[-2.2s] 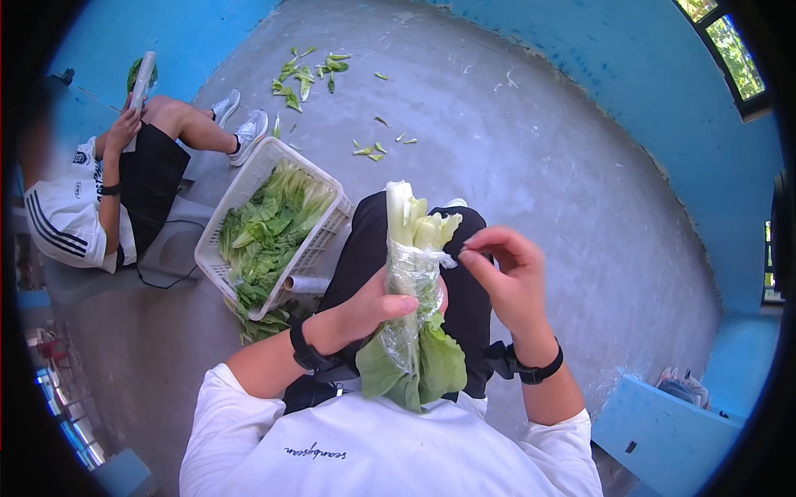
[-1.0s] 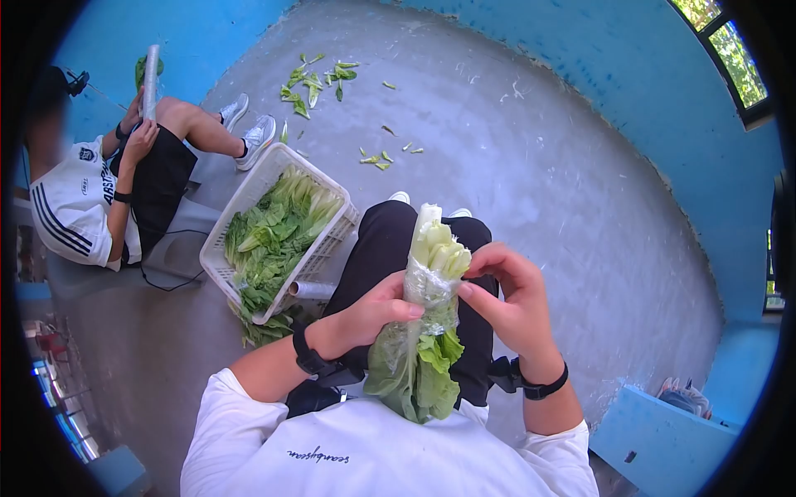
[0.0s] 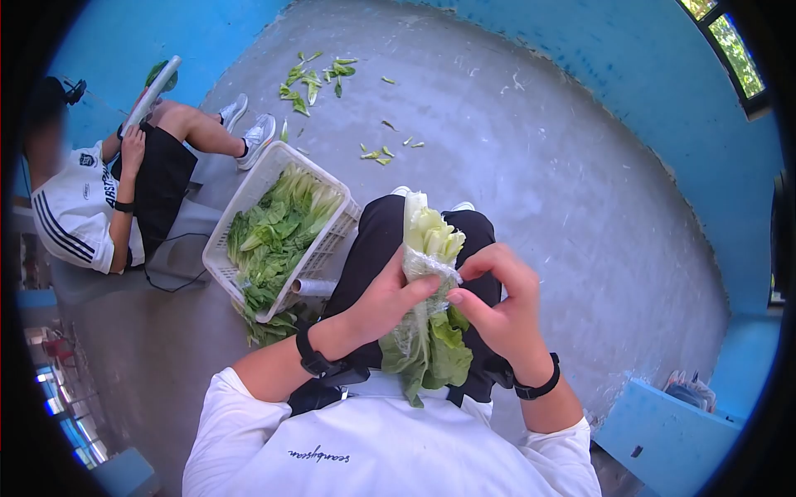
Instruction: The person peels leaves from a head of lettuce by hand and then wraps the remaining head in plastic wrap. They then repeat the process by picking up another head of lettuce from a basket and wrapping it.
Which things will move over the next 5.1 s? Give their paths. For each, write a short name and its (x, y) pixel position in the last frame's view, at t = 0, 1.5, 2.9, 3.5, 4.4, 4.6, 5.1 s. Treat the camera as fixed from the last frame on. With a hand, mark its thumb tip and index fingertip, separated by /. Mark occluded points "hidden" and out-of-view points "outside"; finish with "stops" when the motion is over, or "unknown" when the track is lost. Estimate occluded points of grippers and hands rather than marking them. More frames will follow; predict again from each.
bundle of lettuce leaves in plastic wrap: (425, 302) (424, 305) (427, 309) (422, 317) (399, 278) (394, 269) (397, 266)
left hand: (438, 281)/(441, 243) (424, 274)/(436, 239) (421, 288)/(443, 258) (424, 316)/(466, 285) (402, 266)/(415, 222) (395, 258)/(397, 208) (420, 276)/(397, 214)
right hand: (448, 290)/(465, 276) (438, 296)/(448, 287) (455, 290)/(456, 286) (446, 293)/(432, 252) (451, 320)/(460, 247) (421, 345)/(438, 270) (431, 320)/(442, 274)

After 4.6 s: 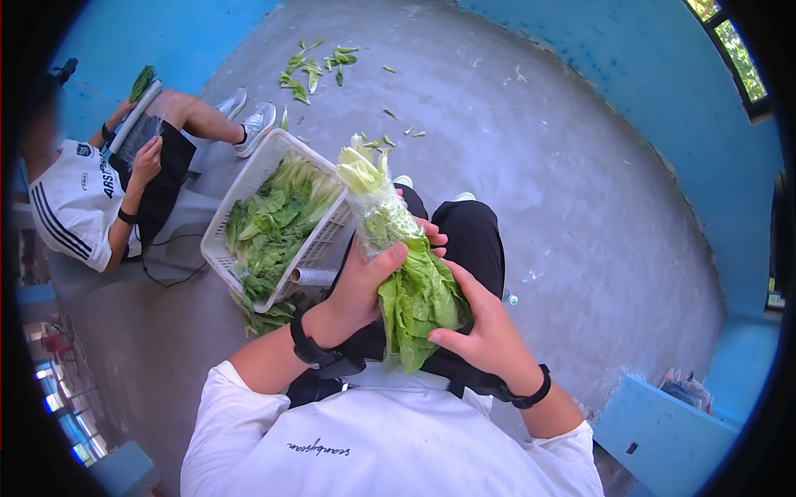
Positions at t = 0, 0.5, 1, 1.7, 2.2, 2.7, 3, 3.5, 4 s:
bundle of lettuce leaves in plastic wrap: (399, 257) (402, 254) (426, 282) (436, 297) (438, 291) (461, 298) (471, 305) (448, 263) (436, 283)
left hand: (403, 245)/(403, 194) (427, 264)/(403, 201) (443, 305)/(440, 239) (448, 335)/(459, 276) (441, 320)/(454, 252) (416, 287)/(463, 274) (424, 371)/(462, 287) (422, 310)/(421, 231) (381, 286)/(397, 254)
right hand: (426, 335)/(444, 259) (436, 310)/(448, 263) (485, 279)/(503, 262) (473, 273)/(489, 263) (470, 289)/(477, 248) (469, 290)/(472, 253) (501, 301)/(485, 248) (497, 309)/(473, 233) (461, 334)/(466, 238)

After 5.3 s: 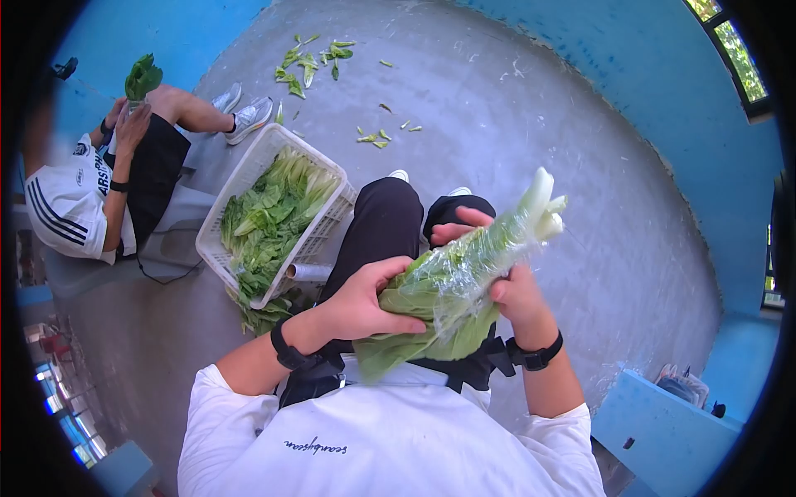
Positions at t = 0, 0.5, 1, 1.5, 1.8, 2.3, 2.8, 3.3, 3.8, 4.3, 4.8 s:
bundle of lettuce leaves in plastic wrap: (456, 277) (477, 233) (483, 248) (439, 245) (417, 269) (399, 262) (407, 284) (405, 304) (412, 315) (420, 318) (261, 243)
left hand: (424, 331)/(433, 281) (436, 289)/(433, 257) (440, 315)/(439, 276) (465, 266)/(443, 202) (403, 227)/(424, 210) (371, 226)/(409, 207) (395, 262)/(432, 247) (393, 291)/(432, 286) (406, 298)/(432, 320) (430, 328)/(438, 329) (239, 214)/(240, 203)
right hand: (496, 292)/(460, 214) (449, 261)/(484, 204) (446, 267)/(465, 224) (423, 270)/(460, 199) (420, 308)/(437, 227) (416, 326)/(418, 266) (445, 272)/(462, 243) (445, 258)/(445, 253) (439, 263)/(437, 261) (429, 262)/(415, 255) (493, 249)/(487, 244)

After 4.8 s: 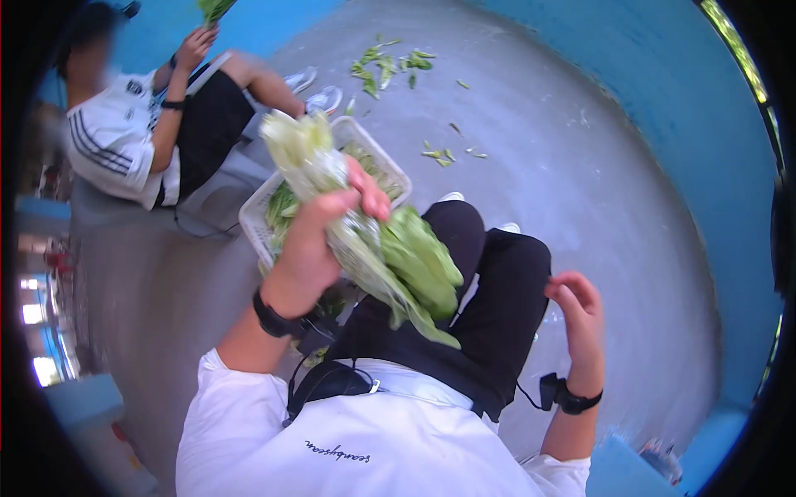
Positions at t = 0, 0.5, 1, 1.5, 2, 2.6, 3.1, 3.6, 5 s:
bundle of lettuce leaves in plastic wrap: (361, 230) (200, 281) (268, 360) (301, 360) (317, 352) stops
left hand: (354, 194)/(352, 183) (196, 249)/(195, 245) (250, 346)/(256, 343) (290, 352)/(290, 350) (302, 360)/(313, 365) (253, 314)/(254, 312) (216, 252)/(220, 246) (298, 264)/(298, 262) (387, 199)/(379, 186)
right hand: (560, 288)/(555, 281) (589, 288)/(582, 287) (557, 300)/(553, 299) (541, 310)/(542, 293) (530, 334)/(532, 324) (541, 299)/(539, 288) (527, 255)/(535, 230) (524, 236)/(520, 230) (559, 233)/(552, 232)

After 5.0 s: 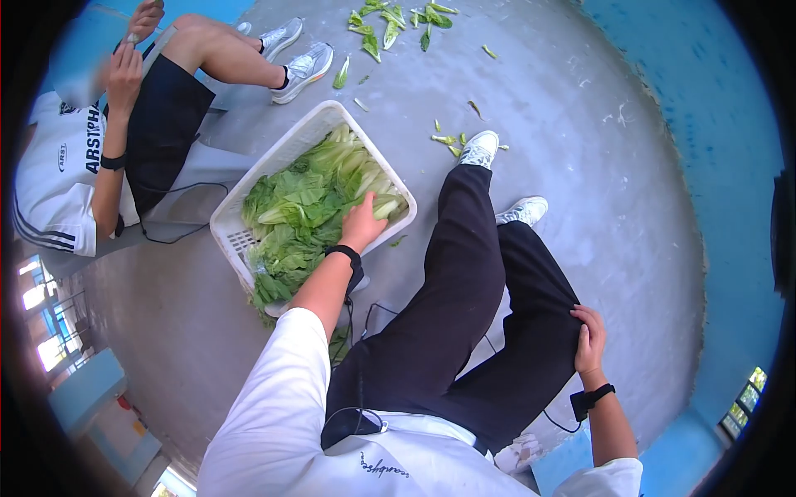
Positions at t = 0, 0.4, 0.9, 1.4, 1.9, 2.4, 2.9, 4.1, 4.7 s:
head of lettuce: (348, 224) (324, 231) (289, 243) (268, 253) (277, 375) outside outside (484, 452) (476, 446)
bunch of loose lettuce leaves: hidden hidden hidden hidden hidden hidden outside (544, 485) (524, 477)
left hand: (385, 219)/(375, 198) (347, 211)/(337, 195) (271, 224)/(266, 214) (220, 230)/(215, 214) (207, 361)/(204, 331) outside outside (508, 468)/(535, 432) (495, 461)/(518, 443)
right hand: (583, 324)/(576, 315) (584, 324)/(576, 315) (577, 337)/(570, 329) (578, 337)/(571, 328) (563, 355)/(566, 341) outside outside (528, 478)/(543, 465) (521, 466)/(528, 455)

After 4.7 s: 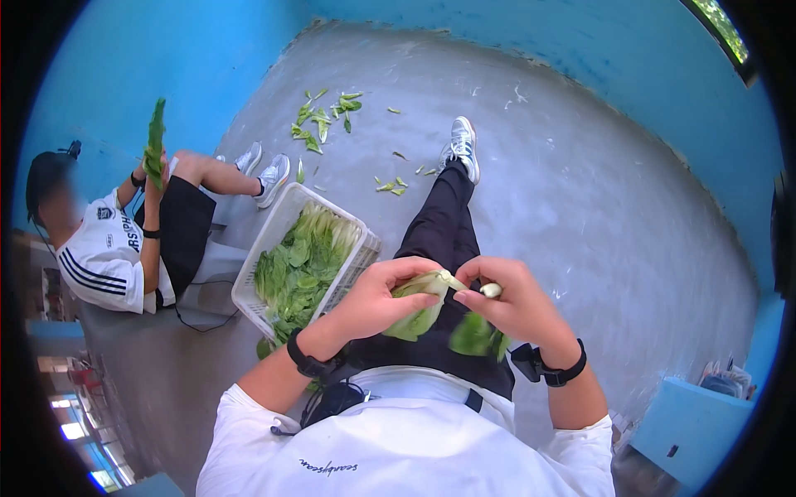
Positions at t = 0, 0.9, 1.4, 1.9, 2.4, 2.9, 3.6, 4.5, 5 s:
head of lettuce: (415, 302) (390, 311) (355, 299) (389, 314) (374, 312) (383, 315) (367, 331) (389, 312) (383, 299)
bunch of loose lettuce leaves: (485, 319) (478, 320) (499, 299) (434, 292) (439, 297) (458, 281) (511, 288) (444, 309) (443, 299)
left hand: (433, 303)/(442, 276) (418, 322)/(429, 300) (366, 292)/(364, 265) (399, 307)/(392, 280) (401, 308)/(393, 287) (405, 312)/(406, 290) (394, 327)/(393, 309) (389, 293)/(405, 264) (401, 302)/(401, 276)
right hand: (460, 297)/(461, 284) (455, 327)/(462, 317) (474, 308)/(481, 297) (405, 300)/(406, 282) (416, 307)/(409, 285) (428, 306)/(412, 278) (502, 287)/(484, 273) (426, 292)/(425, 288) (415, 289)/(422, 270)

